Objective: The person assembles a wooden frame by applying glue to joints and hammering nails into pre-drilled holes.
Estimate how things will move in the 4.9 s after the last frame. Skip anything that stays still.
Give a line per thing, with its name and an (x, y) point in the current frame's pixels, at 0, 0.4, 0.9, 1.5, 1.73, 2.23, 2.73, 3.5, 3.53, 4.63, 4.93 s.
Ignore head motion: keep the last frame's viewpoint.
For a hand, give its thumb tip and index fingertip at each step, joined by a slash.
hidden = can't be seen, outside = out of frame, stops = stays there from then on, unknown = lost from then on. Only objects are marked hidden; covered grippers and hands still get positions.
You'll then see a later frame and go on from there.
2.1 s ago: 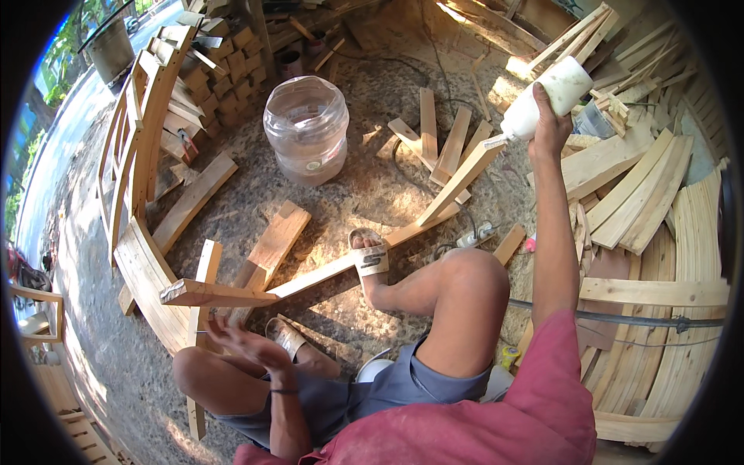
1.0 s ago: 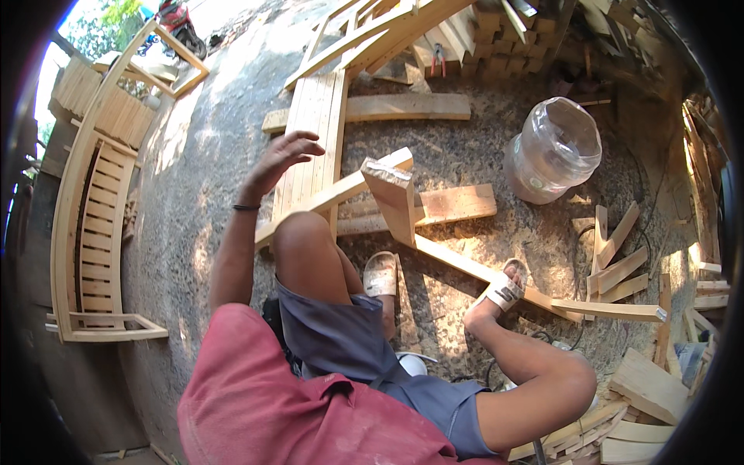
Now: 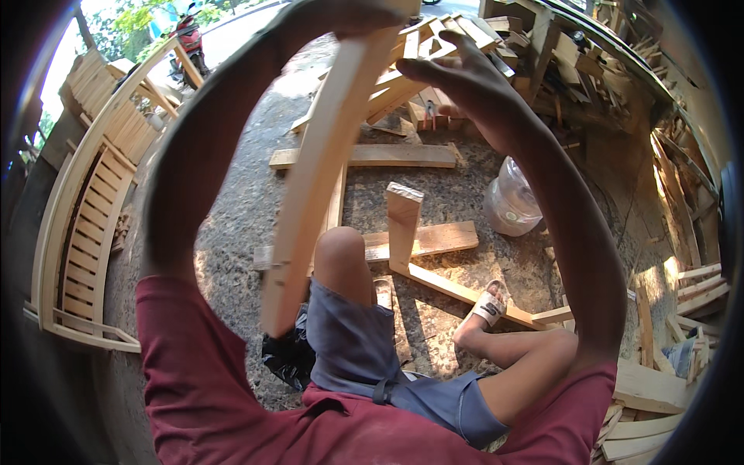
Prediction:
curved wooden beam: (325, 151) (544, 181) (541, 136) (507, 201) (504, 200) (504, 205) (504, 210) (501, 212) (501, 212) (494, 208) (489, 203)
left hand: (400, 23)/(394, 23) (500, 20)/(458, 24) (422, 74)/(420, 51) (404, 162)/(410, 139) (405, 164)/(411, 142) (404, 170)/(411, 150) (406, 176)/(412, 153) (407, 181)/(410, 154) (408, 183)/(411, 153) (407, 194)/(412, 154) (407, 192)/(402, 156)
right hand: (417, 75)/(446, 52) (525, 108)/(525, 80) (596, 205)/(599, 174) (558, 244)/(560, 223) (556, 245)/(558, 223) (552, 251)/(554, 228) (551, 252)/(553, 232) (550, 256)/(553, 235) (549, 256)/(552, 236) (510, 230)/(511, 186) (484, 220)/(479, 173)

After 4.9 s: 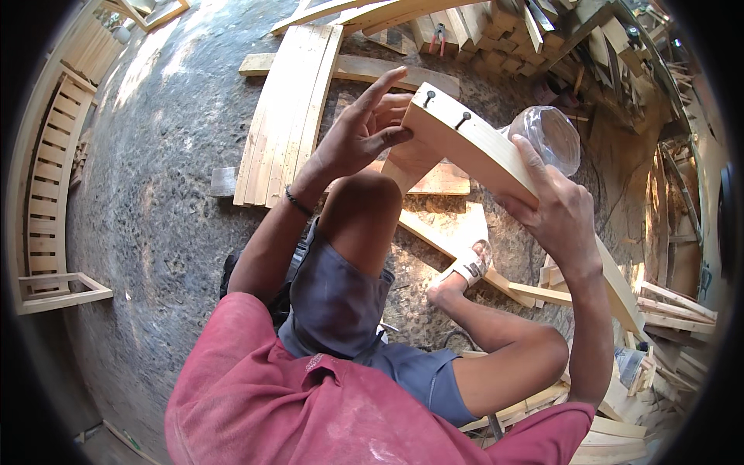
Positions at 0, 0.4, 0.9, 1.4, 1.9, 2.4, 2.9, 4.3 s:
curved wooden beam: (523, 180) (517, 176) (516, 177) (515, 178) (512, 174) (514, 174) (534, 188) (539, 209)
left hand: (409, 133)/(410, 81) (403, 137)/(403, 114) (402, 139)/(403, 124) (401, 137)/(404, 123) (402, 137)/(403, 122) (407, 143)/(403, 122) (428, 109)/(420, 84) (413, 108)/(414, 97)
right hand: (507, 196)/(519, 136) (508, 195)/(519, 138) (509, 198)/(519, 135) (510, 199)/(518, 137) (508, 195)/(518, 137) (509, 195)/(520, 137) (506, 202)/(520, 139) (467, 379)/(473, 376)

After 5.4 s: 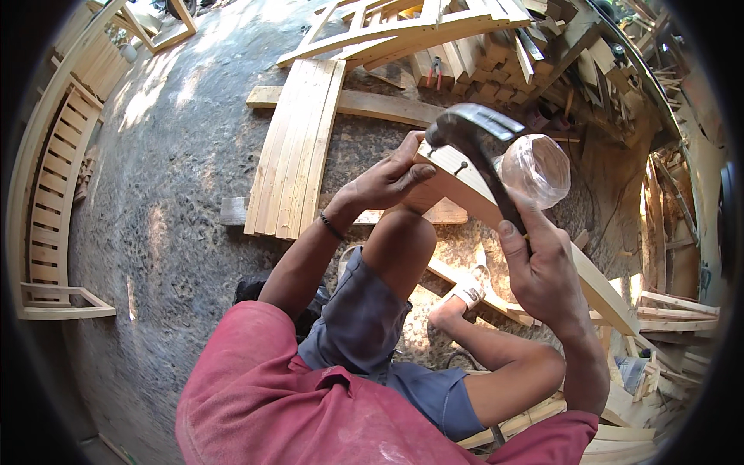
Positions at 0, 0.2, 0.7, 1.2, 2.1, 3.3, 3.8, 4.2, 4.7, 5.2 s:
curved wooden beam: (529, 230) (518, 217) (512, 219) (514, 217) (516, 219) (520, 224) (517, 224) (518, 225) (524, 226) (529, 233)
claw hammer: (494, 180) (515, 160) (501, 172) (510, 154) (491, 183) (611, 136) (659, 138) (557, 186) (539, 238) (528, 234)
left hand: (435, 171)/(434, 137) (434, 171)/(434, 140) (434, 175)/(434, 142) (434, 179)/(435, 141) (424, 184)/(435, 150) (424, 186)/(431, 151) (420, 187)/(428, 152) (424, 198)/(429, 156) (433, 202)/(432, 161) (437, 200)/(434, 163)
right hand: (507, 226)/(506, 194) (536, 207)/(526, 187) (520, 213)/(519, 210) (516, 201)/(510, 203) (500, 222)/(497, 221) (601, 175)/(578, 169) (594, 177)/(572, 176) (529, 215)/(535, 228) (509, 258)/(515, 266) (513, 265)/(513, 268)

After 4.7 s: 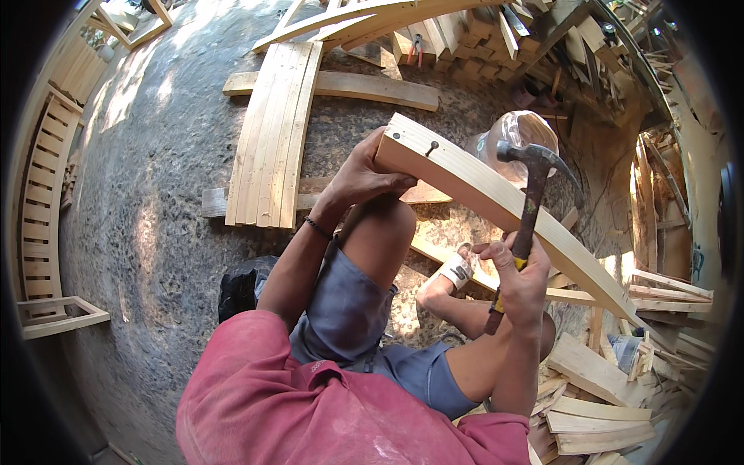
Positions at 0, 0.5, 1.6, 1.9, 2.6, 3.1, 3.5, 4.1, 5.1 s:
curved wooden beam: (511, 207) (516, 214) (522, 211) (515, 210) (528, 213) (521, 212) (520, 213) (524, 213) (515, 208)
claw hammer: (528, 221) (515, 217) (500, 201) (621, 155) (696, 290) (656, 240) (678, 257) (526, 188) (541, 185)
left hand: (413, 183)/(411, 140) (418, 181)/(414, 142) (418, 181)/(417, 160) (417, 180)/(416, 155) (420, 181)/(420, 159) (420, 183)/(421, 160) (422, 180)/(422, 157) (425, 185)/(425, 162) (418, 181)/(418, 154)
right hand: (496, 242)/(503, 250) (500, 250)/(500, 253) (497, 231)/(501, 230) (614, 219)/(594, 212) (676, 271)/(655, 258) (620, 246)/(596, 220) (692, 239)/(655, 243) (535, 238)/(529, 230) (535, 211)/(529, 219)

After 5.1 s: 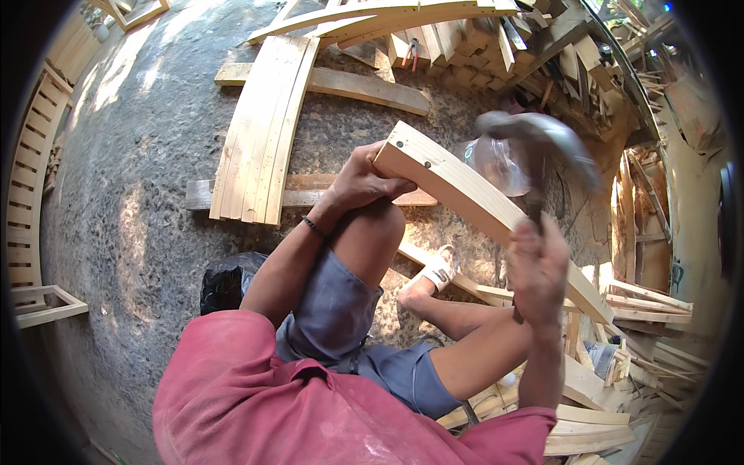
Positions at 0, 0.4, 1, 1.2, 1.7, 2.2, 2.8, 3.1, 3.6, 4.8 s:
claw hammer: (535, 198) (561, 434) (503, 443) (508, 435) (498, 438) (574, 378) (544, 345) (541, 349) (533, 343) (498, 195)
long metal nail used as a punch: hidden hidden hidden hidden hidden hidden hidden hidden (425, 282) (411, 155)
left hand: (413, 185)/(414, 159) (403, 181)/(398, 149) (368, 158)/(375, 135) (381, 161)/(385, 121) (373, 162)/(382, 138) (332, 136)/(339, 123) (370, 289)/(366, 285) (366, 293)/(362, 293) (411, 302)/(416, 297) (394, 143)/(397, 139)

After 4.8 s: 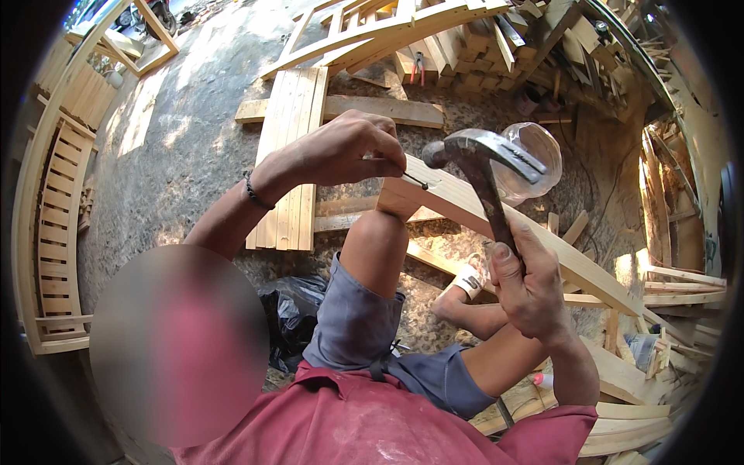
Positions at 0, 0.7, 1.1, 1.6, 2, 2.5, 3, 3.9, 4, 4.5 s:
claw hammer: (493, 209) (505, 203) (584, 193) (705, 285) (558, 193) (532, 218) (503, 212) (705, 243) (526, 168) (584, 151)
long metal nail used as a punch: (414, 180) (419, 182) (416, 179) (416, 179) (418, 174) (393, 158) (397, 162) (401, 164) (413, 162) (413, 162)
left hand: (397, 172)/(399, 167) (404, 166)/(405, 162) (400, 172)/(396, 167) (398, 170)/(395, 167) (402, 163)/(394, 161) (371, 156)/(380, 150) (369, 163)/(384, 154) (366, 154)/(380, 150) (379, 152)/(392, 149) (381, 151)/(386, 149)
right hand: (494, 250)/(491, 215) (521, 224)/(519, 216) (570, 228)/(552, 234) unknown

